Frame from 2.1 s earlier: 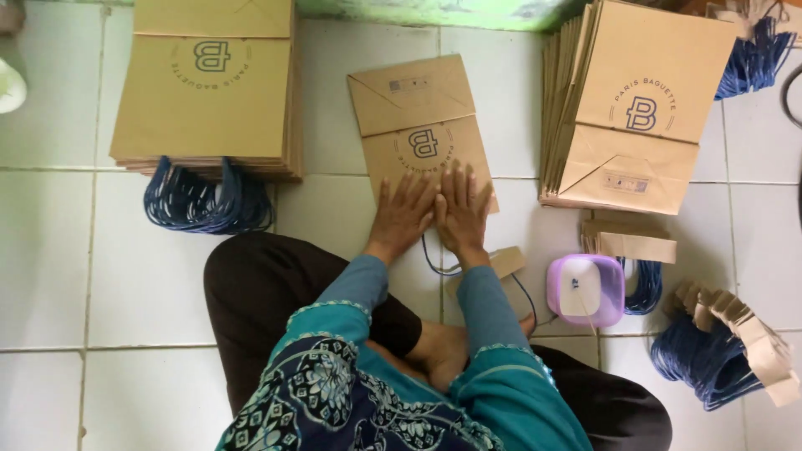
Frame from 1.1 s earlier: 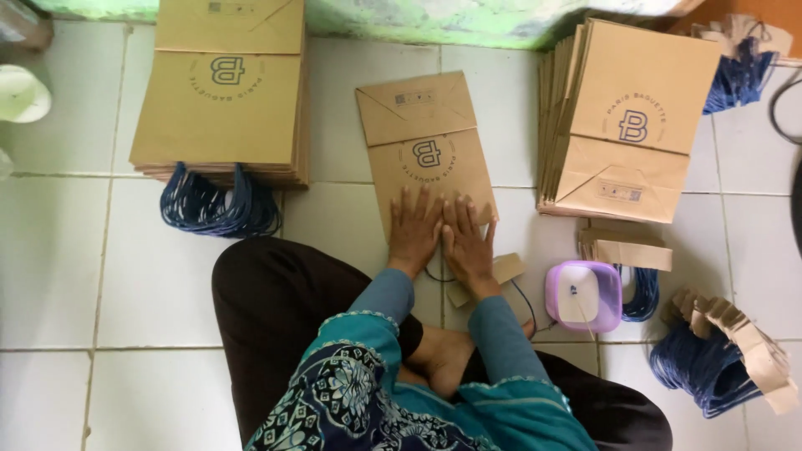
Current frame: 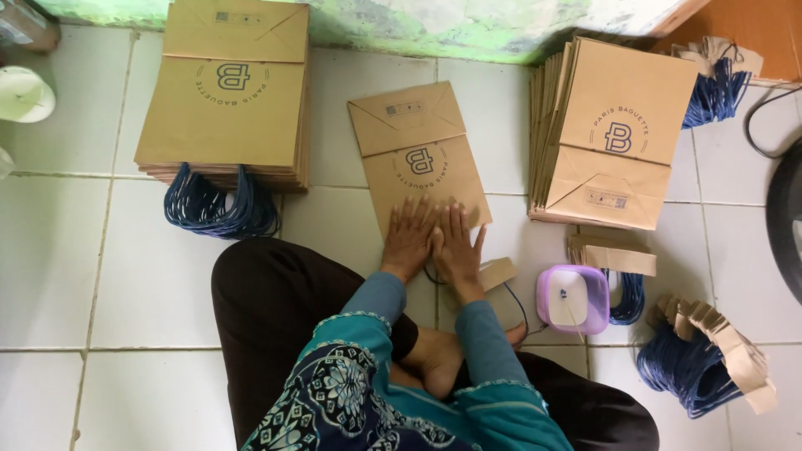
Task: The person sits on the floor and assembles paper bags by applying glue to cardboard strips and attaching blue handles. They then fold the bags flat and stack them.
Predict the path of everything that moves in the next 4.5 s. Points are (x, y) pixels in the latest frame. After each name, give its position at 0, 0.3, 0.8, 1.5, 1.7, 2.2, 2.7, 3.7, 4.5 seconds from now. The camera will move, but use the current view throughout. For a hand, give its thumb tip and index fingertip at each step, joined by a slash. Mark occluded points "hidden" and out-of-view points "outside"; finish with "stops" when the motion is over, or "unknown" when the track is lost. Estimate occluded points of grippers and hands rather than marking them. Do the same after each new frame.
brown paper bag with blue logo: (419, 162) (418, 161) (405, 199) (401, 191) (401, 196) (401, 197) (403, 197) (399, 199) (399, 203)
left hand: (437, 233)/(440, 207) (435, 231)/(437, 207) (414, 187)/(412, 151) (416, 176)/(411, 148) (417, 175)/(411, 149) (416, 175)/(412, 150) (406, 179)/(399, 155) (376, 163)/(338, 143) (365, 164)/(339, 149)
right hand: (436, 229)/(445, 210) (435, 211)/(446, 188) (412, 181)/(418, 166) (417, 158)/(415, 144) (434, 131)/(436, 121) (435, 123)/(438, 117) (414, 147)/(419, 129) stops

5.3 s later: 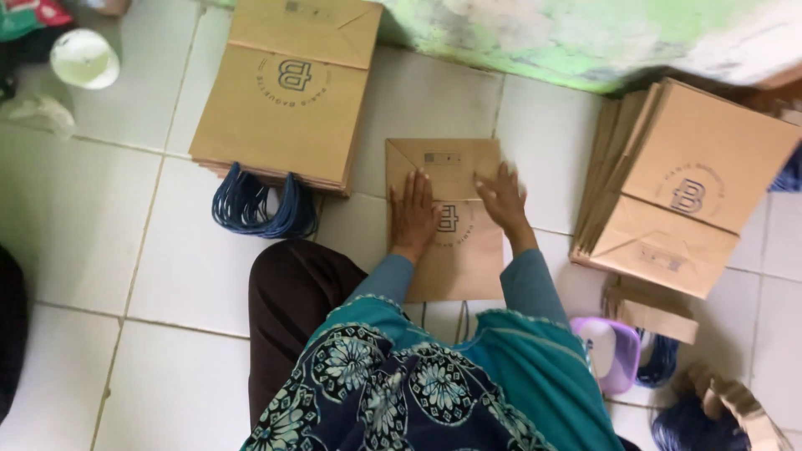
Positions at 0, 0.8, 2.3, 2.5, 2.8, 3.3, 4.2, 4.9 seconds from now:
blue cord handle with cardboard strip: hidden (511, 338) (487, 335) stops
thin wooden glue brush: (592, 370) (592, 370) (597, 356) (596, 358) (553, 354) (518, 347) (538, 348) (520, 350)
left hand: (441, 206)/(428, 177) (492, 352)/(497, 330) (497, 351)/(509, 336) (496, 349)/(510, 332) (496, 345)/(514, 330) (498, 348)/(514, 333) (496, 353)/(515, 332) (491, 351)/(512, 331)
right hand: (475, 185)/(477, 174) (502, 363)/(509, 360) (596, 362)/(597, 358) (600, 369)/(602, 364) (557, 369)/(560, 362) (519, 358)/(521, 355) (541, 358)/(543, 354) (522, 366)/(523, 361)

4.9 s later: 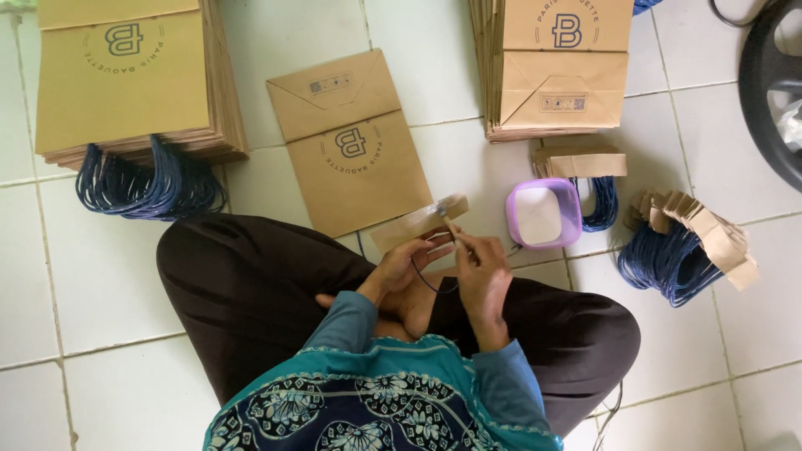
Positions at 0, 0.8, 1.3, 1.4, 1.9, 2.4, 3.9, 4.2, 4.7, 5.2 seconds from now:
thin wooden glue brush: (455, 231) (472, 230) (505, 221) (546, 218) (542, 231) (560, 226) (456, 240) (478, 229) (477, 227) (446, 238)
right hand: (461, 243)/(459, 237) (479, 240)/(477, 235) (511, 231)/(512, 226) (548, 230)/(548, 222) (539, 232)/(540, 229) (564, 232)/(567, 223) (465, 243)/(461, 241) (488, 239)/(483, 234) (489, 236)/(483, 231) (458, 243)/(452, 239)

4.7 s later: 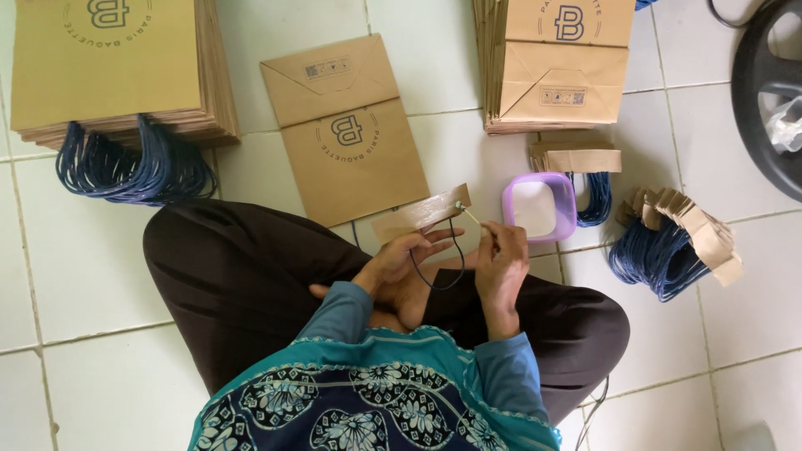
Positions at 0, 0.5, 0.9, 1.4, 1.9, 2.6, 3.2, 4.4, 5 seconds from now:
thin wooden glue brush: (477, 222) (445, 232) (460, 227) (425, 240) (443, 235) (437, 230) (417, 238) (416, 240) (430, 235)
left hand: (432, 248)/(447, 207) (434, 247)/(449, 216) (430, 254)/(450, 209) (436, 251)/(444, 235) (441, 253)/(455, 218) (440, 251)/(452, 225) (447, 249)/(431, 248) (453, 235)/(444, 240) (453, 245)/(451, 236)
right hand: (489, 231)/(484, 226) (458, 238)/(452, 234) (474, 237)/(469, 233) (438, 243)/(432, 243) (459, 239)/(453, 238) (448, 235)/(444, 233) (425, 238)/(423, 237) (426, 242)/(425, 241) (441, 241)/(438, 236)

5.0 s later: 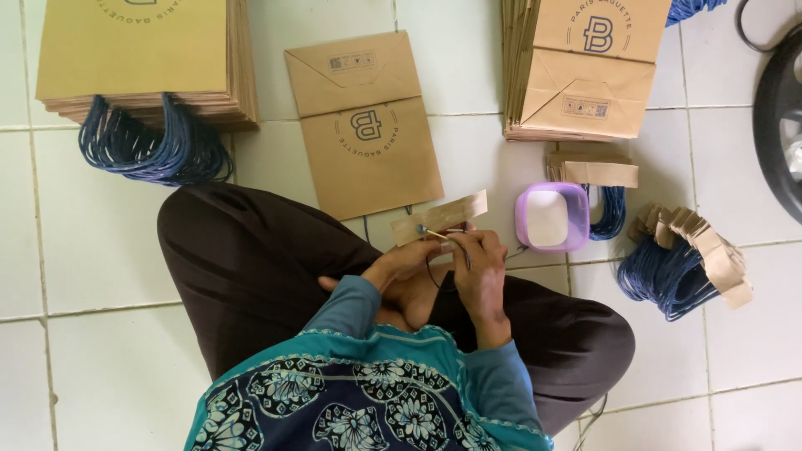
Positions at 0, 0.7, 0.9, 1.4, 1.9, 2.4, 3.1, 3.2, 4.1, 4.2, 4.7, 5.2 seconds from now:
brown paper bag with blue logo: (363, 125) (363, 125) (363, 125) (363, 125) (363, 125) (363, 125) (363, 125) (363, 125) (369, 108) stops
blue cord handle with cardboard strip: (441, 223) (438, 222) (437, 222) (437, 222) (436, 225) (436, 225) (447, 197) (486, 182) (502, 166) (493, 178) (410, 204) (406, 196)
thin wooden glue brush: (442, 237) (424, 244) (433, 241) (420, 246) (463, 230) (554, 226) (553, 244) stops
left hand: (463, 249)/(461, 239) (451, 252)/(447, 253) (467, 236)/(473, 229) (454, 257)/(455, 257) (443, 253)/(460, 215) (438, 253)/(458, 217) (432, 261)/(442, 238) (410, 246)/(416, 228) (381, 184)/(375, 183) (389, 182)/(383, 181) stops
right hand: (451, 243)/(448, 238) (429, 246)/(426, 242) (440, 245)/(440, 243) (428, 249)/(422, 242) (471, 239)/(467, 235) (560, 239)/(558, 229) (458, 229)/(463, 225) (480, 224)/(485, 222) (514, 191)/(516, 179) (511, 206)/(514, 193) (439, 219)/(440, 213) (434, 204)/(433, 199)

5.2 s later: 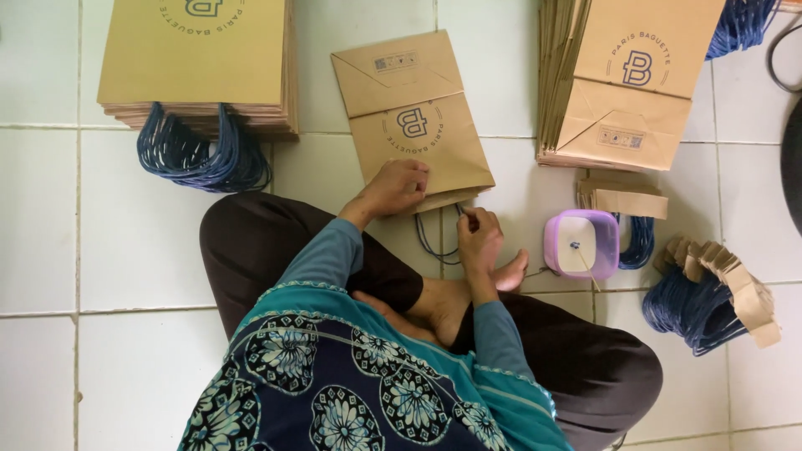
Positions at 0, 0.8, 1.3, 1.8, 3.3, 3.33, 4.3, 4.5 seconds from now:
brown paper bag with blue logo: (411, 119) (411, 121) (412, 121) (412, 122) (428, 135) (428, 135) (437, 115) (437, 115)
blue cord handle with cardboard strip: (439, 208) (436, 213) (435, 211) (438, 211) (436, 174) (436, 174) (428, 206) (429, 207)
left hand: (426, 195)/(423, 194) (424, 201)/(420, 199) (423, 203)/(420, 200) (412, 216)/(423, 188) (399, 185)/(407, 182) (399, 185)/(407, 183) (397, 184)/(417, 161) (394, 187)/(415, 160)
right hand: (465, 217)/(465, 213) (463, 212)/(462, 207) (461, 212)/(460, 207) (461, 209)/(462, 205) (459, 190)/(460, 189) (459, 190)/(461, 189) (459, 194)/(448, 183) (457, 196)/(448, 182)

